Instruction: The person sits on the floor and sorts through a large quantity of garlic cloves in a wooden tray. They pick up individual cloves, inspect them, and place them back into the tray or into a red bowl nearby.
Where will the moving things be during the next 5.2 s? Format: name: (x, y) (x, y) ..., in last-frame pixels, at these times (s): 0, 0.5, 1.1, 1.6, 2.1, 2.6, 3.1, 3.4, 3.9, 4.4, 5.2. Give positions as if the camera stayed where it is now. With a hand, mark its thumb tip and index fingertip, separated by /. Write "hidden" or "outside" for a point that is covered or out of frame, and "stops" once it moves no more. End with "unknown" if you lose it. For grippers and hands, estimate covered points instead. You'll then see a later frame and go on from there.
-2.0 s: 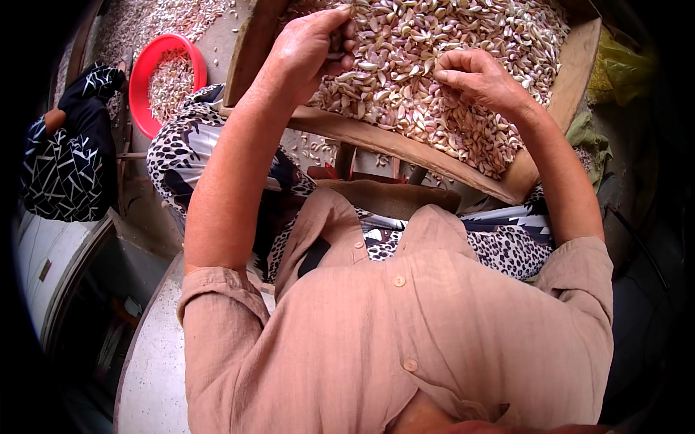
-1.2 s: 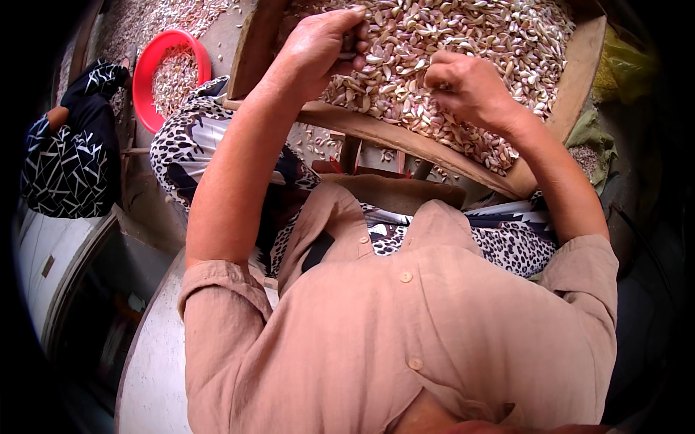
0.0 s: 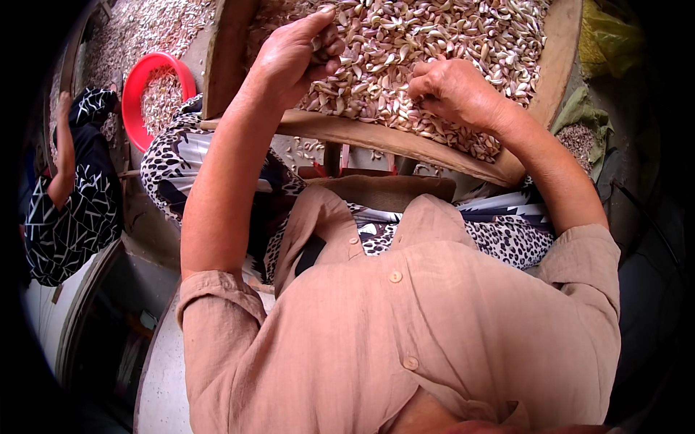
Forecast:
handful of garlic cloves: (319, 49) (344, 60) (321, 41) (300, 39) (306, 40) (305, 42) stops
left hand: (326, 12)/(326, 36) (355, 25)/(361, 49) (322, 2)/(323, 26) (298, 5)/(297, 26) (309, 0)/(310, 25) (305, 3)/(311, 27) (310, 6)/(310, 31) stops
right hand: (428, 99)/(420, 97) (433, 38)/(426, 35) (469, 0)/outside (425, 13)/outside (492, 33)/(488, 31) (509, 26)/(501, 11) (466, 49)/(462, 40) (457, 106)/(452, 98) (522, 29)/(516, 21) (526, 28)/(513, 2) (533, 20)/outside

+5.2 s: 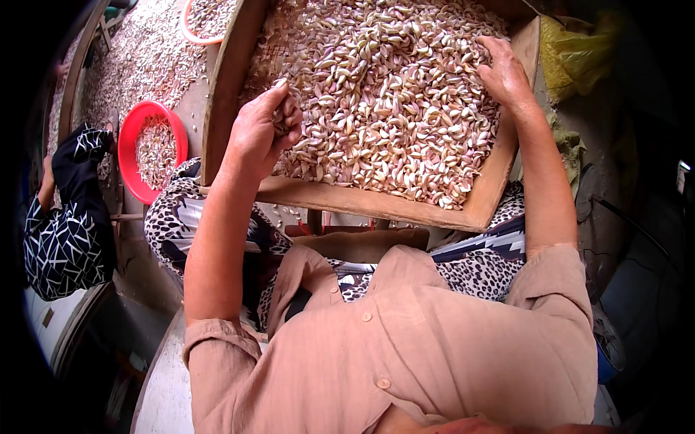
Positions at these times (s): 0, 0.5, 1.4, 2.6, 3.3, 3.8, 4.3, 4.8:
handful of garlic cloves: (281, 119) (280, 120) (280, 117) (280, 116) (255, 108) (244, 108) (245, 108) (258, 103)
pile of loose garlic cloves: (386, 103) (386, 98) (379, 87) (388, 90) (383, 100) (382, 80) (395, 80) (386, 95)
left hand: (282, 80)/(284, 106) (281, 83)/(285, 107) (280, 83)/(284, 107) (280, 82)/(284, 107) (252, 68)/(257, 95) (236, 68)/(241, 93) (234, 71)/(239, 92) (249, 68)/(256, 91)
right hand: (487, 63)/(480, 37) (482, 61)/(477, 34) (433, 96)/(398, 68) (472, 87)/(453, 66) (458, 56)/(454, 43) (286, 177)/(262, 173) (279, 151)/(273, 144) (417, 87)/(411, 56)

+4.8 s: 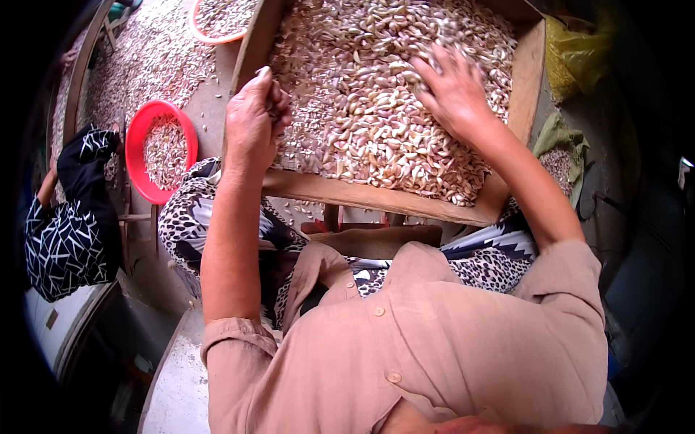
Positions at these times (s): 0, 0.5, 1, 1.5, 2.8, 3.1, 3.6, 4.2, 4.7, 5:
handful of garlic cloves: (273, 105) (299, 112) (297, 112) (317, 115) (345, 127) (351, 131) (341, 128) (246, 99) (220, 103) (211, 111)
pile of loose garlic cloves: (396, 98) (403, 113) stops
left hand: (264, 70)/(271, 93) (298, 77)/(302, 99) (295, 76)/(297, 98) (318, 80)/(321, 100) (351, 95)/(352, 116) (357, 98)/(363, 120) (347, 89)/(345, 115) (232, 50)/(234, 85) (191, 64)/(205, 93) (180, 74)/(192, 102)
right hand: (425, 89)/(419, 59) (483, 105)/(485, 108) (435, 110)/(430, 102) (425, 110)/(421, 101) (408, 113)/(403, 109) (412, 103)/(405, 96) (462, 94)/(456, 88) (474, 87)/(467, 73) (457, 73)/(454, 49) (446, 67)/(454, 39)

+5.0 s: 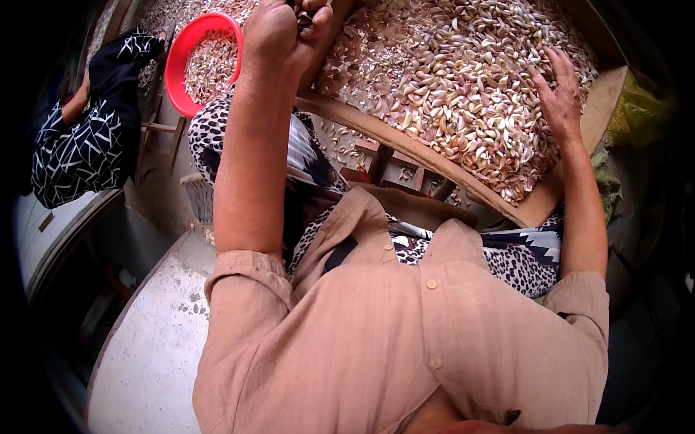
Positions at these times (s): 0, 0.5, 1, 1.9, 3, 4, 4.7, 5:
handful of garlic cloves: (302, 17) (295, 25) (295, 32) (307, 29) (369, 68) stops
left hand: outside/(287, 1) outside/(277, 12) outside/(277, 22) outside/(293, 22) (367, 33)/(380, 56) stops
right hand: (533, 69)/(547, 48) (524, 64)/(544, 43) (534, 53)/(554, 39) (460, 42)/(466, 35) (409, 39)/(412, 33) (405, 16)/(411, 11) (387, 20)/(389, 14) (393, 23)/(396, 18)

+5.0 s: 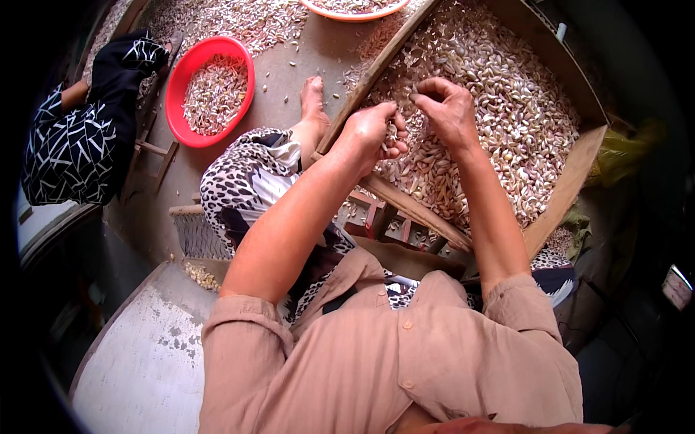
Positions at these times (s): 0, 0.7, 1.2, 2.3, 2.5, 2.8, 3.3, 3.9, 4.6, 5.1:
handful of garlic cloves: (390, 135) (388, 129) (386, 129) (400, 134) hidden hidden hidden hidden hidden (464, 182)
left hand: (390, 103)/(402, 124) (387, 99)/(399, 121) (389, 95)/(402, 118) (415, 100)/(405, 122) (440, 129)/(422, 150) (467, 166)/(445, 187) (488, 211)/(462, 221) (489, 195)/(463, 212) (484, 167)/(466, 189) (475, 153)/(478, 181)
right hand: (416, 96)/(417, 90) (444, 62)/(443, 56) (444, 90)/(443, 85) (459, 196)/(462, 185) (496, 171)/(503, 172) (513, 135)/(515, 131) (511, 132)/(513, 122) (510, 127)/(510, 120) (487, 99)/(490, 98) (492, 165)/(492, 154)

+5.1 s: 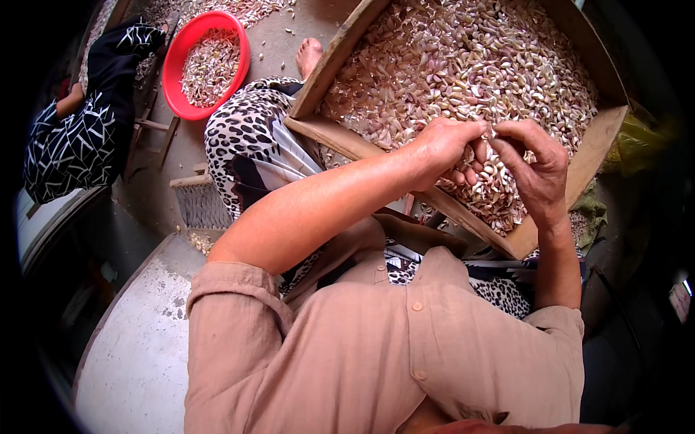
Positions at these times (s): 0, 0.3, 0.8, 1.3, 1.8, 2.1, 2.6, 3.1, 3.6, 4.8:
pile of loose garlic cloves: (467, 92) (467, 92) (467, 92) (460, 102) (462, 109) (471, 103) (464, 95) stops
left hand: (481, 127)/(482, 158) (501, 162)/(477, 179) (499, 182)/(463, 195) (497, 220)/(473, 223) (500, 227)/(475, 229) (493, 227)/(455, 223) (493, 220)/(457, 225) (498, 218)/(466, 224) (497, 176)/(469, 192) (465, 115)/(471, 140)
right hand: (497, 141)/(497, 128) (512, 110)/(513, 100) (544, 84)/(559, 74) (566, 85)/(571, 80) (505, 88)/(526, 63) (446, 165)/(439, 126) (505, 170)/(510, 165) (460, 95)/(455, 76) (466, 99)/(468, 91) (463, 79)/(465, 73)

